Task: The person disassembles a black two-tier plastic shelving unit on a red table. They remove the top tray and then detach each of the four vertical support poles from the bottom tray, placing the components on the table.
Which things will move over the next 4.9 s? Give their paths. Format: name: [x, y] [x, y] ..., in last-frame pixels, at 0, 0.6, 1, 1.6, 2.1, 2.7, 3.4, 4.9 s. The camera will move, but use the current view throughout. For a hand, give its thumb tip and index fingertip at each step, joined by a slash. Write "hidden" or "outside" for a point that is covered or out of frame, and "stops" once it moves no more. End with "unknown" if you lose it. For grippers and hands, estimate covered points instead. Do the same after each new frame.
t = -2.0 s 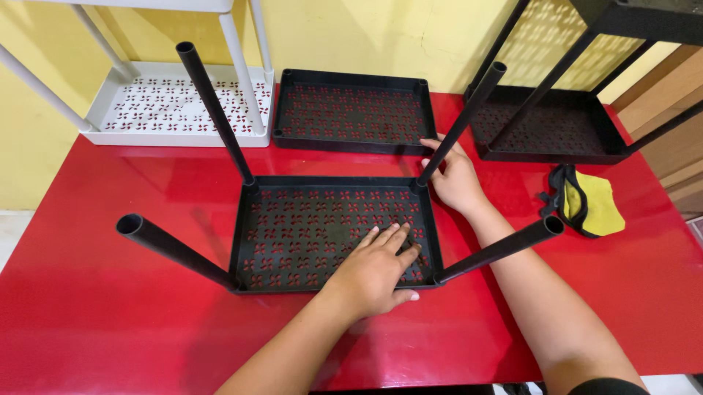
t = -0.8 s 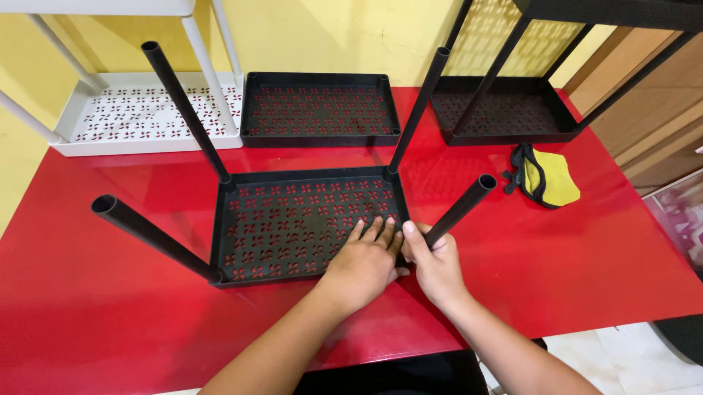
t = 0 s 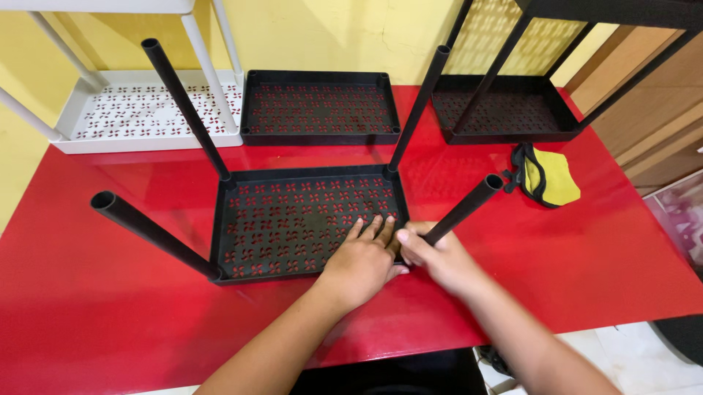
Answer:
right hand: [401, 234]/[416, 253] [402, 237]/[422, 254] [404, 252]/[431, 249] [424, 251]/[421, 236] [399, 243]/[418, 239] [402, 252]/[431, 247] [387, 260]/[419, 229] [405, 255]/[413, 241]

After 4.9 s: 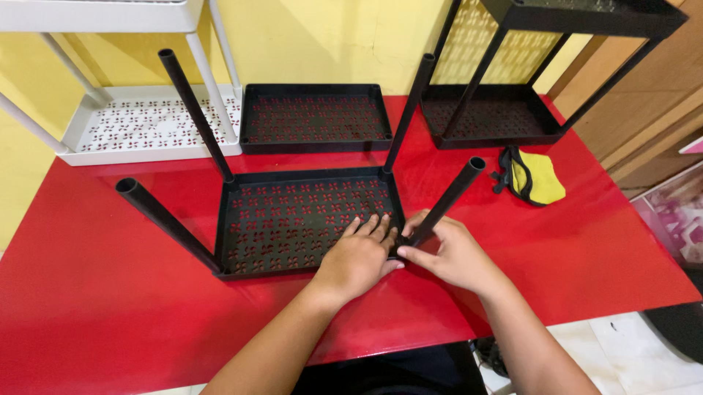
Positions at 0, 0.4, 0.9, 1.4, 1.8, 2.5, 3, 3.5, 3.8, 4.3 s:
black perforated base tray with poles: [311, 222] [313, 222] [312, 221] [311, 221] [310, 221] [303, 219] [306, 221] [309, 196] stops
black plastic support pole: [442, 205] [444, 208] [442, 207] [442, 206] [441, 203] [442, 204] [463, 218] [442, 176] [434, 175] [518, 225]
left hand: [399, 266]/[393, 228] [401, 267]/[394, 230] [400, 266]/[394, 230] [400, 266]/[394, 227] [397, 265]/[392, 229] [388, 270]/[385, 229] [376, 254]/[379, 232] [381, 237]/[376, 220] [377, 236]/[376, 217] [377, 242]/[376, 227]
right hand: [400, 248]/[407, 235] [400, 254]/[411, 241] [405, 257]/[407, 242] [416, 254]/[408, 251] [404, 259]/[403, 240] [406, 252]/[408, 240] [405, 243]/[408, 229] [398, 225]/[404, 217] [397, 228]/[401, 219] [417, 228]/[411, 226]

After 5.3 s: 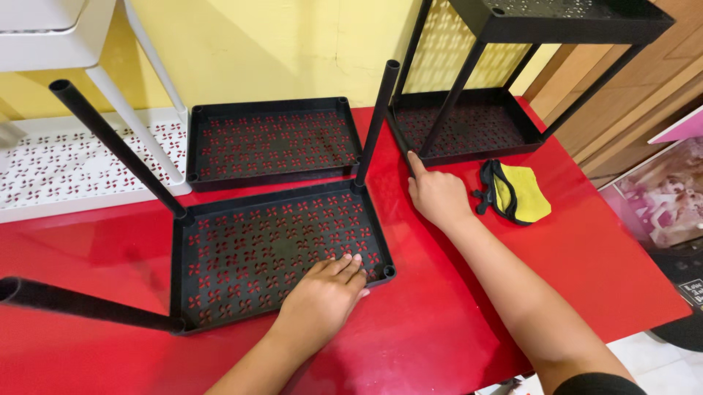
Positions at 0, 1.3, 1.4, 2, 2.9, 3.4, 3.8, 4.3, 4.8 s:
black perforated base tray with poles: [281, 251] [276, 253] [275, 254] [282, 271] [274, 279] stops
black plastic support pole: [376, 124] [376, 124] [376, 124] [390, 157] [390, 176] [392, 178] [391, 176] stops
left hand: [363, 295]/[358, 276] [358, 296]/[353, 276] [357, 297]/[352, 277] [362, 327]/[354, 308] [363, 262]/[352, 207] stops
right hand: [411, 182]/[414, 153] [417, 174]/[419, 153] [416, 174]/[420, 151] [360, 213]/[368, 204] [362, 230]/[366, 221] [367, 233]/[363, 223] [360, 198]/[367, 206] [360, 191]/[381, 214] [353, 222]/[366, 205]

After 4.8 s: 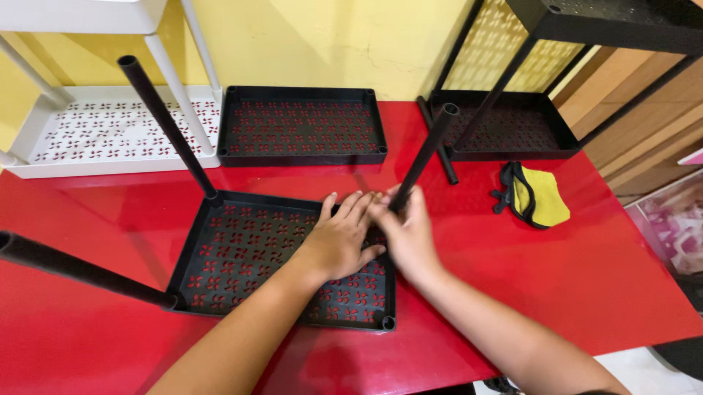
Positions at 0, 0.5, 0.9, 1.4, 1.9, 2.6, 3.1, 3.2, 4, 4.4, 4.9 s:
right hand: [377, 210]/[392, 195] [367, 202]/[388, 197] [367, 198]/[399, 207] [376, 211]/[397, 204] [379, 219]/[388, 208] [392, 226]/[387, 216] [384, 202]/[404, 177] [380, 194]/[400, 180] [386, 183]/[413, 190] [386, 179]/[390, 178] [388, 167]/[402, 193]

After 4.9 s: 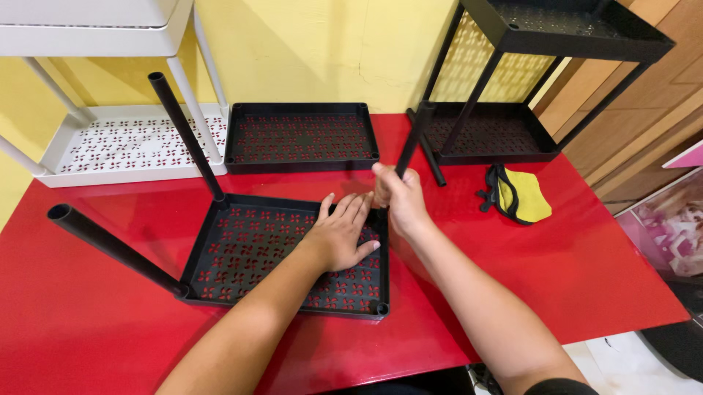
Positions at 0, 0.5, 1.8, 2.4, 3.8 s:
black perforated base tray with poles: [292, 255] [293, 254] [303, 227] [301, 232] [317, 222]
black plastic support pole: [405, 157] [438, 141] [419, 153] [421, 147] [407, 147]
black plastic support pole: [121, 252] [121, 252] [121, 252] [121, 252] [194, 227]
left hand: [377, 246]/[367, 198] [376, 243]/[367, 191] [345, 263]/[347, 230] [331, 290]/[318, 280] [226, 216]/[182, 210]
right hand: [378, 167]/[392, 190] [409, 160]/[427, 175] [428, 183]/[430, 167] [426, 171]/[430, 158] [406, 216]/[400, 212]

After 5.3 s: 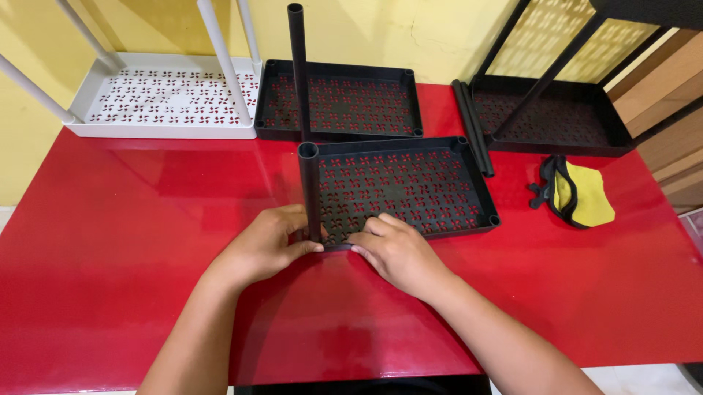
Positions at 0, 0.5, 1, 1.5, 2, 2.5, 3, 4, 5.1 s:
black perforated base tray with poles: [395, 192] [399, 215] stops
black plastic support pole: [312, 197] [294, 207] [291, 211] [289, 206] [286, 208] [288, 204] [288, 206] [290, 207] [296, 206]
left hand: [320, 249]/[322, 236] [324, 249]/[320, 246] [314, 211]/[310, 247] [312, 197]/[311, 233] [314, 208]/[305, 244] [313, 195]/[309, 235] [323, 210]/[305, 244] [305, 254]/[317, 245] [314, 262]/[319, 214]
right hand: [355, 253]/[352, 242] [344, 270]/[342, 259] [336, 278]/[339, 270] [333, 277]/[332, 267] [333, 275]/[334, 262] [331, 273]/[331, 262] [332, 273]/[336, 262] [333, 273]/[333, 263] [287, 259]/[289, 232]

